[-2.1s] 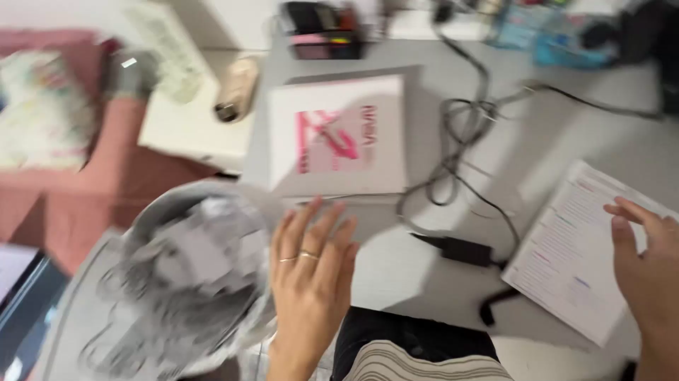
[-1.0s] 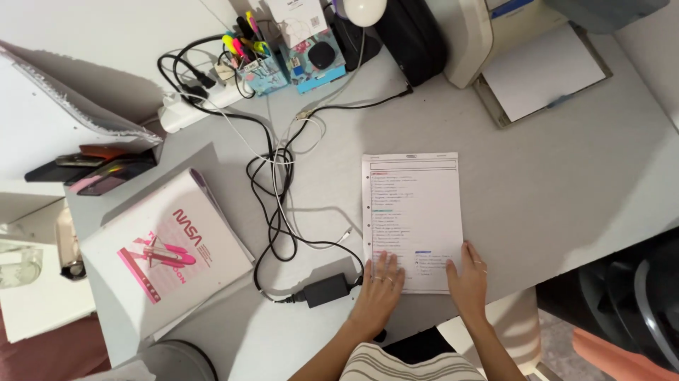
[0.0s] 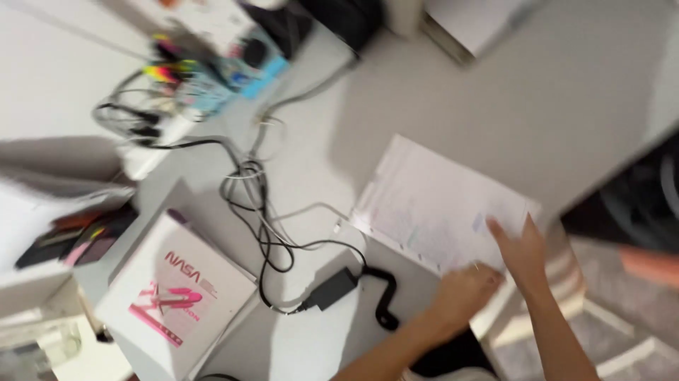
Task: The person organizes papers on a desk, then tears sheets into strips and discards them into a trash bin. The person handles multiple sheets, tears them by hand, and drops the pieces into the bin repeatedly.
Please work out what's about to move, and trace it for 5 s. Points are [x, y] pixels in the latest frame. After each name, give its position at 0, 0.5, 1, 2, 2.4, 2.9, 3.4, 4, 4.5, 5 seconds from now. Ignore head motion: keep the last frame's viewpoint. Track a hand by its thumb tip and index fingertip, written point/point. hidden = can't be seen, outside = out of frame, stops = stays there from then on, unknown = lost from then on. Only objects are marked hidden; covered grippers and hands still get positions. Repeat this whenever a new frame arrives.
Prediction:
handwritten sheet with four colored headings: [446, 217] [457, 229] [453, 231] [442, 246] [440, 244] [441, 247] [452, 233] [459, 238] [453, 245] [448, 247]
left hand: [500, 281]/[498, 279] [409, 143]/[404, 143] [404, 145]/[402, 145] [402, 148]/[403, 148] [407, 145]/[404, 146] [411, 145]/[405, 148] [407, 147]/[402, 146] stops
right hand: [490, 220]/[505, 211] [533, 227]/[526, 246] [530, 234]/[523, 255] [506, 255]/[500, 280] [497, 260]/[494, 278] [492, 264]/[491, 287] [528, 238]/[522, 257] [527, 238]/[518, 253] [516, 250]/[513, 267] [510, 256]/[507, 275]

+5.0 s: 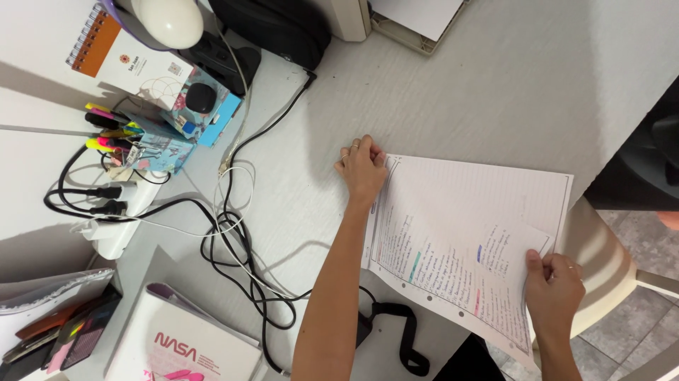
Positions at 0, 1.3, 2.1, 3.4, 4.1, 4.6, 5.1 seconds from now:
handwritten sheet with four colored headings: [458, 259] [469, 246] [476, 227] [482, 139] stops
handwritten sheet with three colored headings: [518, 193] [536, 187] hidden [372, 233] [376, 229] [377, 233] [376, 237]
left hand: [378, 159]/[378, 157] [380, 164]/[378, 158] [375, 201]/[372, 175] [431, 283]/[411, 231] [464, 277]/[438, 246] [463, 281]/[443, 253] [441, 290]/[446, 276]
right hand: [534, 253]/[536, 277] [544, 257]/[546, 278] [556, 263]/[558, 269] [536, 230]/[538, 257] [480, 273]/[480, 253] [483, 281]/[483, 259] [489, 286]/[486, 272]

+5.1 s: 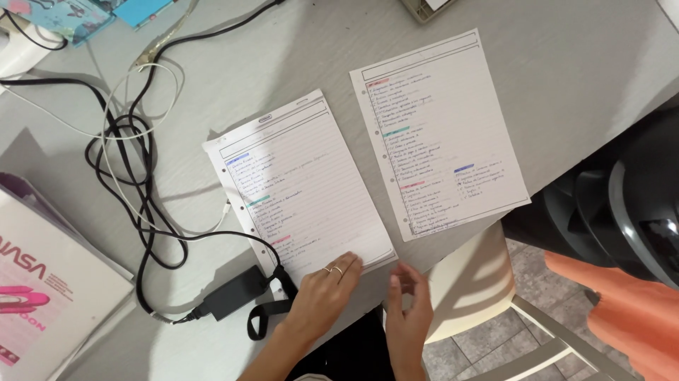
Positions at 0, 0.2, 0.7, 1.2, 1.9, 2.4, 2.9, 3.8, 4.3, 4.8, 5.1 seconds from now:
handwritten sheet with three colored headings: [301, 199] [313, 203] [334, 219] [334, 228] [360, 250] [357, 252] [355, 253] [352, 263] [352, 267] stops
left hand: [349, 271]/[359, 259] [370, 279]/[375, 266] [394, 296]/[410, 280] [324, 125]/[314, 116] [320, 142]/[310, 153] [313, 147]/[306, 156] [316, 149]/[306, 157] [323, 147]/[311, 158] stops
right hand: [396, 279]/[398, 265] [383, 286]/[383, 267] [423, 274]/[423, 304] [401, 272]/[395, 297] [449, 273]/[430, 286] [448, 272]/[439, 309] [440, 279]/[432, 316] [434, 291]/[421, 327] [429, 299]/[418, 325] [423, 303]/[423, 329] [420, 305]/[421, 331]

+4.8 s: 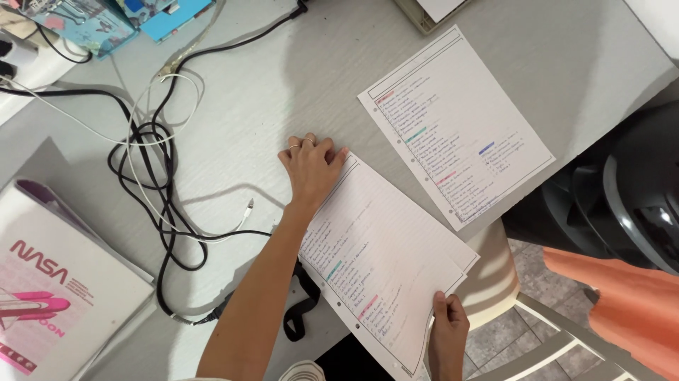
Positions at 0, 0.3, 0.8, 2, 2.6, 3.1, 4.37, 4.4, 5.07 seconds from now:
handwritten sheet with three colored headings: [369, 262] [368, 263] [366, 265] [382, 241] [376, 248] [366, 252] [384, 234] [385, 235] [377, 239]
left hand: [344, 150]/[329, 161] [345, 149]/[329, 161] [345, 149]/[329, 161] [338, 134]/[329, 147] [338, 134]/[327, 146] [340, 134]/[326, 147] [327, 163]/[316, 168] stops
right hand: [440, 293]/[442, 318] [438, 296]/[440, 321] [434, 297]/[438, 322] [456, 259]/[452, 282] [442, 274]/[439, 296] [433, 282]/[426, 299] [449, 284]/[441, 307] [449, 284]/[441, 306] [439, 296]/[431, 313]

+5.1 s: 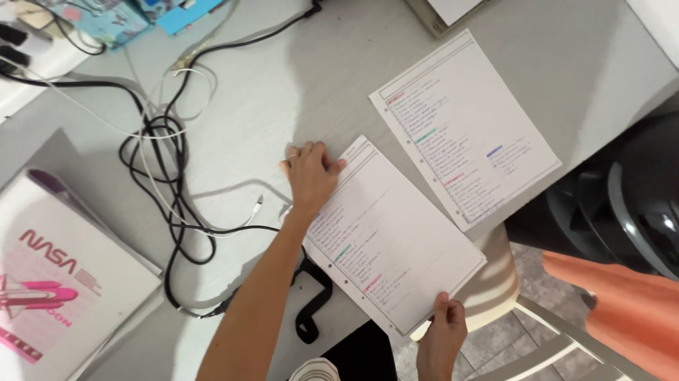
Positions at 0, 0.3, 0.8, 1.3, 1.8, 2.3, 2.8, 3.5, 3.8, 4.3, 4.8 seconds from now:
handwritten sheet with three colored headings: [386, 237] [383, 240] [377, 246] [394, 242] [401, 233] [405, 236] [403, 235] [415, 230] [415, 229] [431, 247] [510, 181]
blank lined hole-punched paper: hidden hidden hidden hidden hidden hidden [362, 148] [351, 155] [349, 154] [356, 177] [400, 240]
left hand: [342, 161]/[326, 168] [342, 162]/[325, 169] [341, 163]/[326, 169] [341, 155]/[326, 164] [332, 176]/[332, 164] [349, 175]/[327, 177] [337, 165]/[326, 172] [326, 173]/[324, 172] [327, 172]/[323, 171] [327, 172]/[322, 172] [330, 188]/[323, 179]
right hand: [446, 294]/[437, 311] [436, 297]/[429, 319] [427, 302]/[422, 325] [447, 292]/[441, 309] [451, 293]/[445, 306] [451, 296]/[444, 305] [446, 297]/[439, 307] [461, 294]/[459, 299] [458, 296]/[457, 301] [473, 317]/[473, 324] [553, 256]/[549, 261]

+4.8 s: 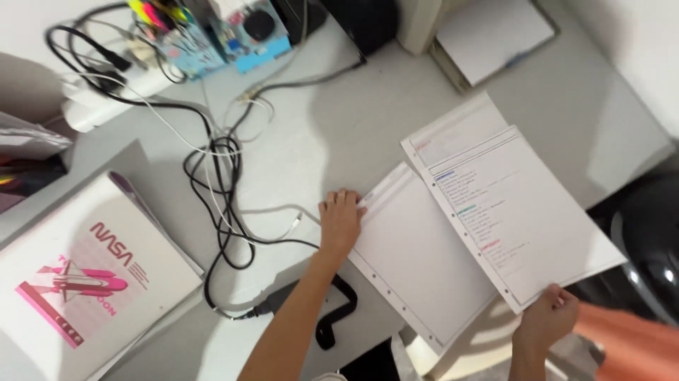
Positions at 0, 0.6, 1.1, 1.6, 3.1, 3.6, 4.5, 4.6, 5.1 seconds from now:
handwritten sheet with three colored headings: [520, 217] [479, 176] stops
blank lined hole-punched paper: [422, 259] [412, 236] [384, 254] [328, 338] outside outside outside outside outside
left hand: [364, 208]/[358, 201] [349, 199]/[349, 192] [295, 219]/[298, 204] [211, 363]/[212, 344] outside outside outside outside outside
right hand: [559, 287]/[555, 292] [467, 233]/[486, 212] [415, 175]/[415, 171] [280, 247]/[285, 249] outside outside outside outside outside

